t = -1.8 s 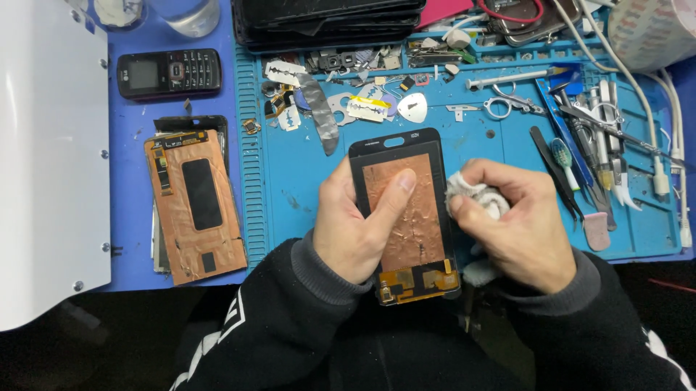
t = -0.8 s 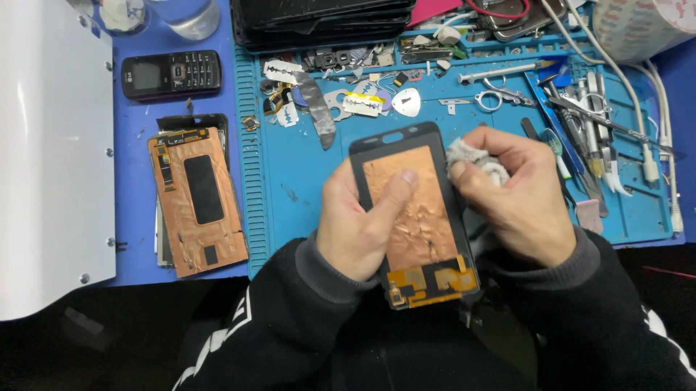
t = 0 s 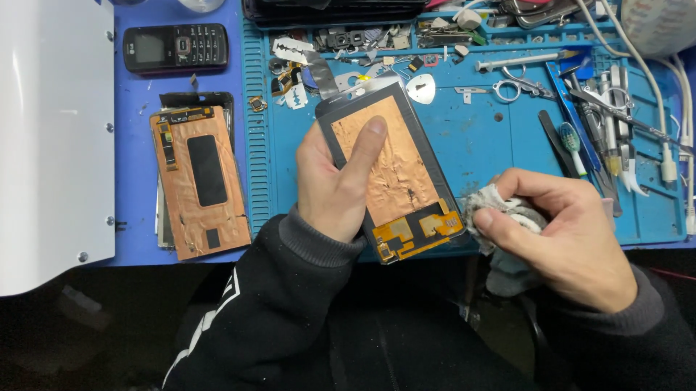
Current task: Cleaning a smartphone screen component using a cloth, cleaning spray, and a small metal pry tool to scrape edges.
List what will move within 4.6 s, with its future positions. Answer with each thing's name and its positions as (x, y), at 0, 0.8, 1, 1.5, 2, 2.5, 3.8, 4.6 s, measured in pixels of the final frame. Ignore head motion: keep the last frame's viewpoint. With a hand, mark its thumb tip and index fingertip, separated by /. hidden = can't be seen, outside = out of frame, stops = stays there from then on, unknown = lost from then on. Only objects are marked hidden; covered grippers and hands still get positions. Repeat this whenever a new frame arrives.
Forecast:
smartphone screen with white bezel and copper backing: (389, 171) (393, 176) (394, 175) (427, 210) (363, 160) (412, 195) (354, 158) (348, 163)
stained white cleaning cloth: (506, 234) (498, 200) (489, 211) (491, 172) (497, 230) (481, 198) (481, 237) (476, 237)
left hand: (377, 129)/(374, 119) (384, 139)/(382, 131) (386, 139)/(383, 130) (425, 175)/(425, 155) (347, 124)/(347, 117) (414, 164)/(413, 147) (347, 128)/(382, 99) (364, 153)/(386, 114)
right hand: (484, 221)/(485, 221) (478, 172)/(469, 165) (462, 200)/(460, 197) (466, 158)/(464, 150) (493, 200)/(476, 189) (452, 194)/(451, 178) (473, 208)/(459, 204) (462, 210)/(455, 212)

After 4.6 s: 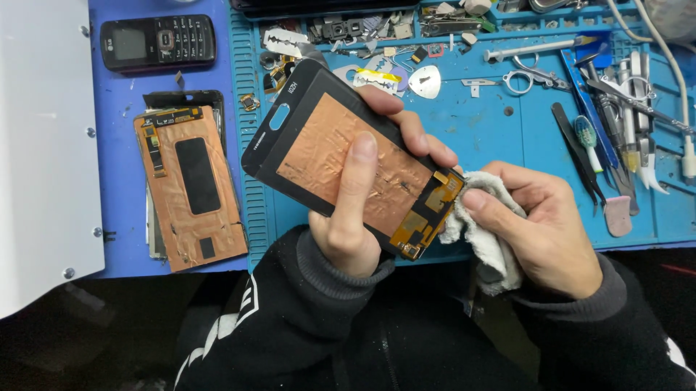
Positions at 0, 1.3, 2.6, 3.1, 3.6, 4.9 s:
stained white cleaning cloth: (485, 230) (489, 230) (475, 226) (479, 227) (475, 214) (469, 226)
left hand: (370, 148)/(394, 102) (354, 136)/(379, 99) (355, 135)/(380, 98) (363, 137)/(392, 110) (340, 131)/(361, 101) (367, 143)/(392, 111)
right hand: (471, 202)/(463, 203) (486, 205)/(477, 173) (466, 202)/(450, 196) (470, 200)/(463, 195) (489, 179)/(475, 149) (466, 192)/(455, 187)

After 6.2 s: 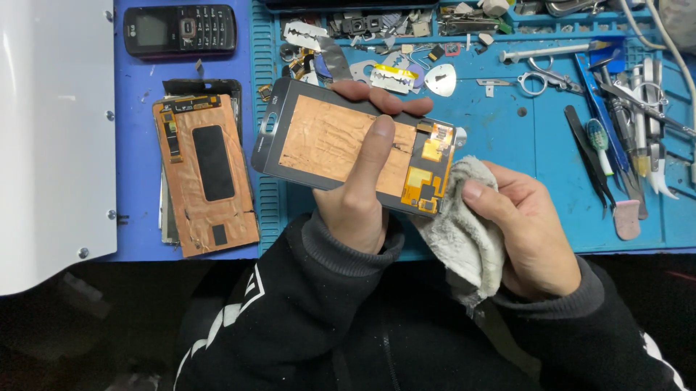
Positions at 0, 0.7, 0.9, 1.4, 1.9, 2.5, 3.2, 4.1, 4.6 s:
smartphone screen with white bezel and copper backing: (353, 147) (338, 142) (337, 144) (403, 151) (524, 243) (469, 202) (474, 201) (479, 199) (470, 199)
stained white cleaning cloth: (464, 231) (453, 261) (471, 234) (488, 241) (633, 235) (553, 186) (552, 189) (537, 182) (534, 190)
left hand: (394, 132)/(366, 86) (378, 123)/(344, 89) (379, 118)/(345, 88) (448, 166)/(406, 77) (524, 242)/(521, 196) (487, 178)/(491, 154) (493, 182)/(499, 152) (493, 180)/(499, 151) (484, 180)/(489, 149)
right hand: (470, 190)/(442, 169) (439, 234)/(433, 233) (479, 188)/(456, 169) (487, 194)/(473, 162) (605, 242)/(601, 235) (561, 147)/(542, 133) (562, 147)/(537, 141) (535, 143)/(523, 121) (519, 158)/(510, 139)

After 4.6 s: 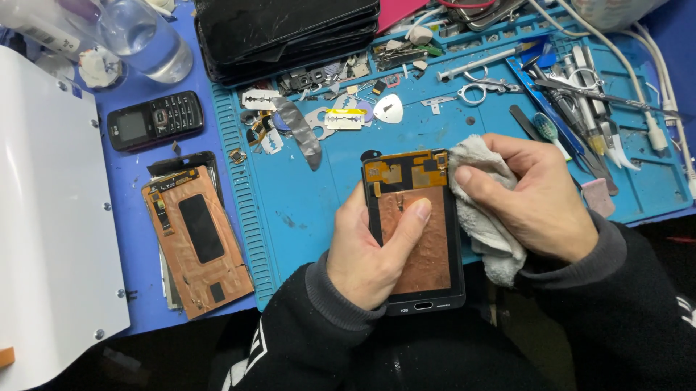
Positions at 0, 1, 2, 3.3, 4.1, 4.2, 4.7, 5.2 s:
smartphone screen with white bezel and copper backing: (414, 231) (412, 233) (366, 205) (370, 206) (359, 190) (355, 190) (362, 209) (384, 212)
stained white cleaning cloth: (485, 207) (480, 204) (480, 243) (471, 248) (409, 257) (401, 266) (508, 210) (379, 201)
left hand: (423, 211)/(421, 182) (420, 213)/(418, 184) (363, 185)/(351, 166) (369, 191)/(359, 168) (309, 215)/(370, 138) (291, 209)/(373, 138) (294, 208)/(383, 143) (348, 218)/(393, 179)
right hand: (463, 180)/(454, 164) (459, 179)/(453, 167) (457, 242)/(452, 238) (440, 247)/(445, 241) (400, 269)/(398, 265) (385, 301)/(394, 280) (485, 203)/(507, 187) (389, 256)/(360, 218)

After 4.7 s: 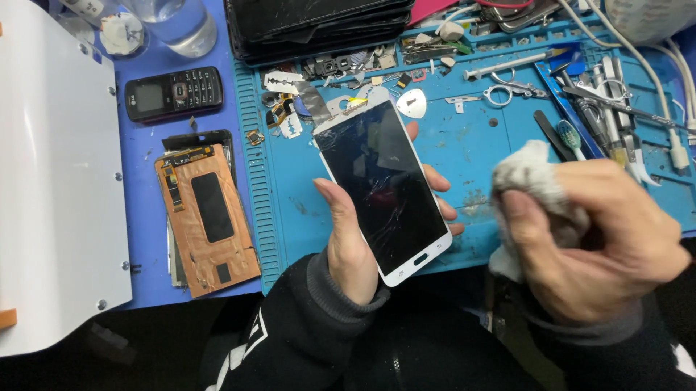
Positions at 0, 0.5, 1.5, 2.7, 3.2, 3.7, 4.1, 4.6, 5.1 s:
smartphone screen with white bezel and copper backing: (382, 190) (404, 196) (384, 198) (375, 193) (378, 199) (399, 200) (392, 201) (354, 189) (365, 189)
stained white cleaning cloth: (533, 201) (402, 183) (404, 181) (580, 237) (541, 235) (455, 202) (449, 205) (445, 221) (429, 201)
left hand: (315, 184)/(406, 126) (368, 199)/(414, 163) (335, 205)/(368, 172) (312, 189)/(410, 133) (318, 196)/(409, 140) (360, 200)/(391, 166) (351, 197)/(418, 149) (297, 205)/(362, 135) (319, 202)/(391, 146)
right hand: (508, 193)/(534, 177) (408, 238)/(382, 198) (414, 234)/(395, 195) (625, 236)/(614, 210) (571, 206)/(578, 223) (455, 207)/(445, 191) (448, 202)/(441, 198) (449, 229)/(435, 211) (432, 210)/(418, 188)

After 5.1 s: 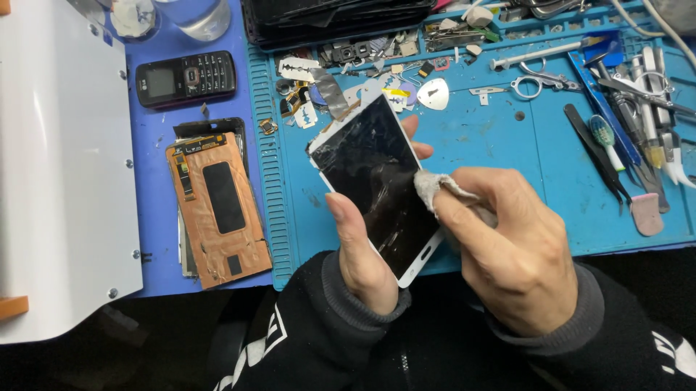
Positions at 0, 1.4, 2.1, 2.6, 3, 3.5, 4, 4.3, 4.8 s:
smartphone screen with white bezel and copper backing: (381, 185) (338, 171) (349, 172) stops
stained white cleaning cloth: (448, 198) (436, 226) (456, 232) (457, 225) (435, 236) (449, 228) (445, 228) (448, 227) (436, 237)
left hand: (331, 199)/(411, 137) (268, 184)/(345, 104) (282, 163)/(377, 107) (285, 157)/(377, 108) (282, 158)/(375, 107) stops
right hand: (450, 207)/(437, 184) (429, 242)/(430, 240) (445, 246)/(451, 234) (444, 241)/(453, 226) (433, 249)/(442, 220) (437, 245)/(444, 225) (435, 247)/(440, 224) (436, 246)/(444, 222) (428, 253)/(434, 225)

